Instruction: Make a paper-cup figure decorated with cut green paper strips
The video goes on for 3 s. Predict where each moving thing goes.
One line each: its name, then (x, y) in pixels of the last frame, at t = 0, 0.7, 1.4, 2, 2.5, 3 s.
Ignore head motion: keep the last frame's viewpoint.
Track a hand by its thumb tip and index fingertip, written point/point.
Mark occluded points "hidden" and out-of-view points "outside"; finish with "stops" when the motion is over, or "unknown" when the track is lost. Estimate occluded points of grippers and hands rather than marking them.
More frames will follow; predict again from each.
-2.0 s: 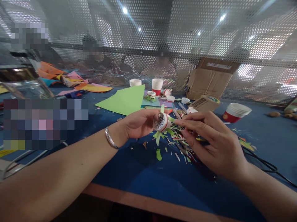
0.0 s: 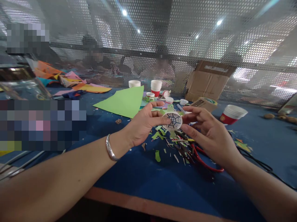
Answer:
paper-cup figure with black web pattern: (173, 121) (178, 123) (178, 127) (171, 114) (179, 120) (177, 120)
left hand: (173, 120)/(165, 105) (167, 110)/(169, 110) (176, 124)/(168, 110) (168, 115)/(157, 102) (178, 125)/(165, 107) (176, 123)/(164, 107)
right hand: (181, 125)/(182, 109) (185, 122)/(181, 113) (183, 124)/(178, 115) (184, 119)/(181, 117) (177, 127)/(182, 113) (180, 127)/(182, 112)

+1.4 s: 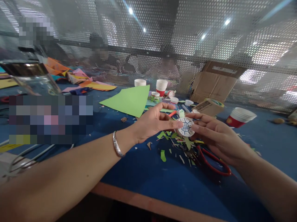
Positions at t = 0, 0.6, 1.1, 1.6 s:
paper-cup figure with black web pattern: (186, 127) (178, 114) (187, 120) (185, 121)
left hand: (185, 125)/(176, 110) (176, 115)/(165, 101) (186, 126)/(173, 107) (184, 123)/(171, 107)
right hand: (191, 124)/(185, 116) (192, 120)/(188, 117) (185, 127)/(190, 113) (188, 127)/(191, 112)

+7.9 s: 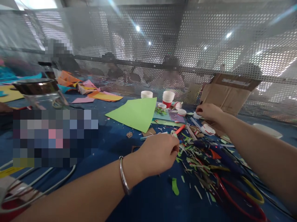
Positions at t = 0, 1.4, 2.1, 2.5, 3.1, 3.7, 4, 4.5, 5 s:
paper-cup figure with light blue pattern: (182, 112) (178, 127) (185, 135) (187, 130) (191, 133) (186, 133) (185, 134) (183, 135) (182, 140)
left hand: (176, 152)/(174, 156) (185, 130)/(185, 130) (195, 145)/(194, 136) (189, 136)/(201, 138) (200, 144)/(186, 124) (202, 144)/(199, 141) (210, 149)/(199, 140) (209, 142)/(203, 141) (208, 149)/(201, 145)
right hand: (195, 114)/(195, 111) (204, 136)/(202, 137) (207, 143)/(203, 141) (226, 134)/(207, 144) (215, 148)/(209, 145) (211, 146)/(213, 160) (208, 152)/(207, 159) (203, 156)/(201, 156) (204, 152)/(198, 152)

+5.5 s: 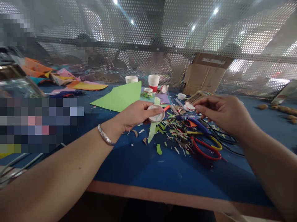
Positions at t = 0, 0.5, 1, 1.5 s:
paper-cup figure with light blue pattern: (155, 113) (153, 108) (156, 108) (151, 105)
left hand: (164, 110)/(161, 117) (160, 104)/(158, 108) (160, 106)/(158, 107) (149, 104)/(151, 104)
right hand: (194, 108)/(192, 109) (196, 123)/(201, 126) (192, 123)/(200, 127) unknown

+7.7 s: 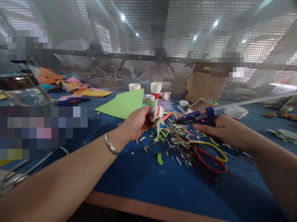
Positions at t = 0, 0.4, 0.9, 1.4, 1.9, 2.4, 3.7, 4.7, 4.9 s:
paper-cup figure with light blue pattern: (157, 113) (158, 115) (160, 114) (160, 115) (160, 114) (160, 116) (160, 118) (165, 126) (166, 129)
blue hot glue gun: (200, 117) (198, 122) (198, 133) stops
small green paper cutout: (160, 158) (160, 158) (160, 158) (160, 158) (167, 157) (168, 161) (169, 161) (166, 158) (166, 158)
left hand: (154, 110)/(157, 113) (156, 110)/(156, 116) (155, 109)/(158, 116) (156, 110)/(156, 117) (155, 110)/(156, 116) (156, 111)/(156, 117) (156, 113)/(156, 119) (163, 119)/(163, 128) (164, 121)/(164, 130)
right hand: (191, 126)/(207, 135) (195, 124)/(209, 136) (192, 126)/(198, 131) (164, 158)/(162, 157) (176, 157)/(175, 160) (169, 161)/(176, 162) (174, 160)/(171, 163) (171, 143)/(172, 123) (170, 143)/(171, 122)

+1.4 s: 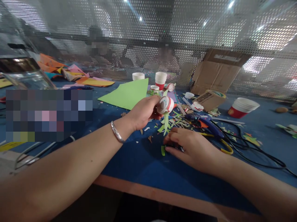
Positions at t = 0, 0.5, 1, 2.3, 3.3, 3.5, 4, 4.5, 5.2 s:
paper-cup figure with light blue pattern: (166, 105) (165, 104) (166, 106) (166, 108) (170, 117) (171, 119) (173, 122) (170, 119) (171, 116)
small green paper cutout: (163, 150) (172, 147) (173, 150) (173, 151) (171, 147) stops
left hand: (162, 99)/(162, 106) (161, 99)/(162, 106) (162, 100)/(162, 107) (162, 102)/(162, 108) (169, 109)/(169, 118) (170, 111)/(169, 121) (172, 112)/(174, 121) (170, 111)/(170, 120) (169, 111)/(171, 117)
right hand: (168, 148)/(165, 147) (180, 147)/(180, 149) (174, 150)/(181, 152) (179, 150)/(175, 152) (177, 133)/(179, 113) (176, 133)/(178, 111) (175, 134)/(177, 111) (177, 131)/(179, 110) (179, 125)/(181, 110)

